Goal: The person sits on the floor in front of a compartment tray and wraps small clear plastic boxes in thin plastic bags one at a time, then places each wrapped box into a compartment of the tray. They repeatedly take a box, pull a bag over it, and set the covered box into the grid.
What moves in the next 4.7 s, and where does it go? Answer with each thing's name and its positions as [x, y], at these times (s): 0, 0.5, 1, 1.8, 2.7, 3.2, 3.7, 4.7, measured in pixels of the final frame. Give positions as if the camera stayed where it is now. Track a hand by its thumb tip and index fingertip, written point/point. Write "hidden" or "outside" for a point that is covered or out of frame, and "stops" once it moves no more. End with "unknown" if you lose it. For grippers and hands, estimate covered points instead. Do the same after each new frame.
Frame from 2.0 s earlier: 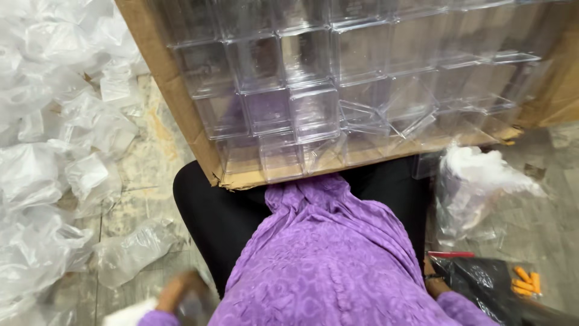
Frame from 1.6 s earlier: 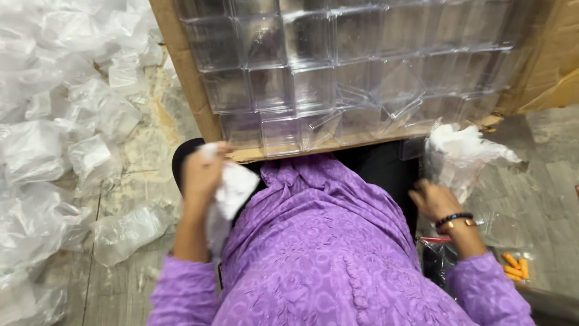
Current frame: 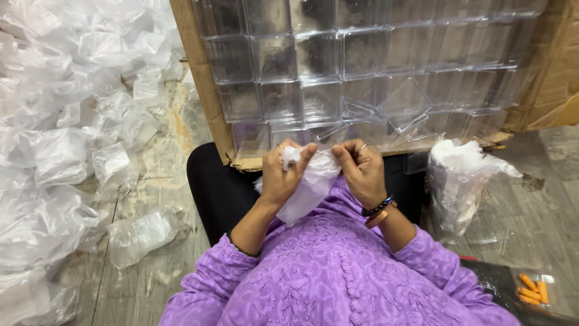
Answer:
bunch of thin plastic bags: [297, 195] [294, 200] [260, 191] [295, 163] [272, 179] [278, 167] [292, 169] [238, 192]
thin clear plastic bag: [317, 179] [314, 176] [302, 185] [290, 117] [249, 141] [288, 117] [293, 121] [195, 159]
left hand: [313, 149]/[304, 158] [316, 155]/[313, 157] [287, 151]/[291, 153] [316, 106]/[315, 99] [259, 117]/[257, 112] [301, 107]/[300, 98] [317, 111]/[316, 102] [196, 144]/[192, 138]
right hand: [337, 150]/[336, 154] [334, 148]/[332, 151] [344, 144]/[341, 144] [342, 92]/[345, 93] [311, 113]/[312, 108] [337, 82]/[337, 73] [343, 91]/[343, 90] [256, 112]/[260, 121]

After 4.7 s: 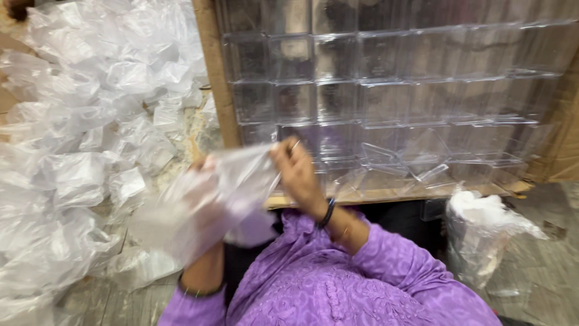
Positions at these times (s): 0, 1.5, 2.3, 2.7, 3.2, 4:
bunch of thin plastic bags: [252, 226] [254, 266] [265, 264] [270, 264] [257, 252] [253, 250]
thin clear plastic bag: [213, 195] [300, 215] [323, 237] [327, 245] [305, 233] [304, 231]
small clear plastic box: [249, 177] [305, 220] [323, 239] [328, 247] [307, 235] [305, 233]
left hand: [214, 177]/[211, 170] [295, 230]/[300, 204] [333, 275]/[312, 196] [338, 285]/[315, 198] [316, 269]/[290, 196] [310, 263]/[292, 198]
right hand: [276, 153]/[279, 161] [326, 204]/[305, 202] [332, 275]/[341, 219] [345, 284]/[349, 231] [322, 274]/[326, 225] [318, 269]/[324, 220]

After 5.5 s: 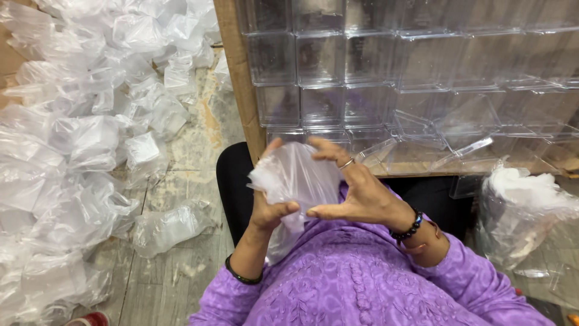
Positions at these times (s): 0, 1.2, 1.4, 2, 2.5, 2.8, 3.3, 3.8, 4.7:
bunch of thin plastic bags: [282, 235] [267, 216] [265, 208] [281, 249] [273, 252] [254, 259] [217, 210] [277, 189] [310, 219]
thin clear plastic bag: [295, 177] [310, 170] [311, 165] [312, 189] [314, 196] [278, 196] [195, 169] [194, 161] [194, 161]
small clear plastic box: [303, 179] [314, 181] [313, 177] [319, 186] [322, 193] [285, 196] [194, 174] [194, 164] [194, 164]
left hand: [298, 210]/[276, 142] [316, 214]/[295, 134] [320, 209]/[295, 131] [293, 167]/[319, 161] [300, 171]/[315, 166] [285, 201]/[282, 183] [195, 156]/[192, 174] [262, 157]/[274, 137] [326, 172]/[320, 177]
right hand: [319, 216]/[320, 156] [325, 218]/[326, 153] [323, 214]/[330, 152] [333, 215]/[327, 168] [328, 221]/[323, 175] [298, 225]/[296, 178] [336, 214]/[339, 190] [303, 187]/[304, 159] [350, 172]/[347, 174]

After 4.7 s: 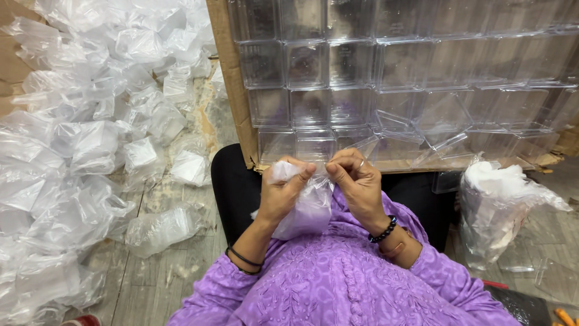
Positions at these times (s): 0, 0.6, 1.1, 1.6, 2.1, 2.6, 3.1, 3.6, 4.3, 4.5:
bunch of thin plastic bags: [297, 213] [262, 219] [287, 213] [290, 222] [234, 267] [217, 251] [143, 252] [251, 195] [289, 204] [293, 206]
thin clear plastic bag: [315, 197] [297, 211] [303, 174] [307, 183] [237, 228] [194, 180] [191, 196] stops
small clear plastic box: [315, 145] [315, 145] [312, 148] [315, 164] [236, 219] [194, 178] [197, 195] stops
small clear plastic box: [355, 152] [355, 152] [355, 152] [355, 152] [355, 152] [355, 152] [353, 151] [327, 161] [322, 171] [318, 162]
left hand: [311, 168]/[307, 173] [282, 175]/[286, 171] [297, 143]/[295, 130] [294, 155]/[299, 151] [223, 206]/[239, 211] [195, 189]/[209, 193] [165, 202]/[158, 205] [259, 165]/[264, 147] [287, 175]/[315, 149] [303, 177]/[315, 149]
right hand: [334, 167]/[331, 170] [337, 176]/[337, 167] [338, 156]/[345, 137] [336, 157]/[337, 160] [259, 191]/[262, 197] [295, 189]/[296, 179] [353, 173]/[354, 136] [346, 146]/[333, 136] [343, 150]/[340, 131] [325, 181]/[332, 136]

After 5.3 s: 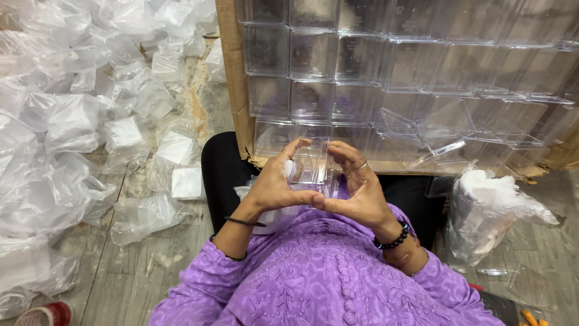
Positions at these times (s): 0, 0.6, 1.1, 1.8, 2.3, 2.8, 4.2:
bunch of thin plastic bags: [271, 213] [272, 216] [268, 216] [272, 229] [263, 221] [275, 213] [270, 187]
small clear plastic box: [315, 168] [315, 169] [307, 164] [315, 178] [321, 152] [317, 141] [317, 141]
left hand: [320, 201]/[310, 141] [318, 203]/[309, 141] [316, 194]/[307, 142] [308, 167]/[317, 170] [285, 169]/[293, 163] [288, 155]/[304, 150] [323, 146]/[308, 158]
right hand: [319, 203]/[331, 150] [317, 208]/[333, 152] [312, 202]/[324, 149] [318, 209]/[323, 159] [330, 167]/[335, 138] [308, 194]/[306, 157] [351, 142]/[348, 129]

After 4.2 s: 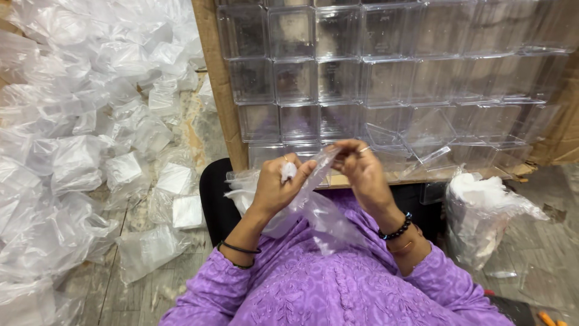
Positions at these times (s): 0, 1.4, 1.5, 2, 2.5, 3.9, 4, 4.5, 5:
bunch of thin plastic bags: [267, 208] [290, 228] [290, 233] [274, 237] [274, 238] [278, 167] [296, 154] [290, 189] [294, 218]
small clear plastic box: [306, 158] [306, 158] [306, 158] [308, 162] [312, 182] [180, 200] stops
thin clear plastic bag: [324, 204] [327, 191] [328, 194] [300, 188] [301, 190] [179, 204] stops
small clear plastic box: [385, 140] [385, 140] [385, 140] [385, 140] [385, 140] [385, 140] [379, 133] [311, 131] [319, 165]
clear plastic box lid: hidden hidden hidden hidden hidden [400, 227] [400, 226] [368, 173] [337, 170]
left hand: [315, 164]/[301, 177] [313, 183]/[319, 189] [309, 185]/[317, 194] [287, 157]/[289, 151] [291, 168]/[301, 171] [354, 137]/[339, 140] [374, 128]/[357, 129] [316, 129]/[301, 129] [313, 184]/[307, 135]
right hand: [340, 158]/[336, 146] [346, 170]/[341, 176] [348, 172]/[341, 181] [334, 154]/[335, 154] [333, 168]/[327, 169] [397, 223]/[413, 208] [385, 235]/[412, 212] [352, 191]/[376, 156] [320, 199]/[337, 157]

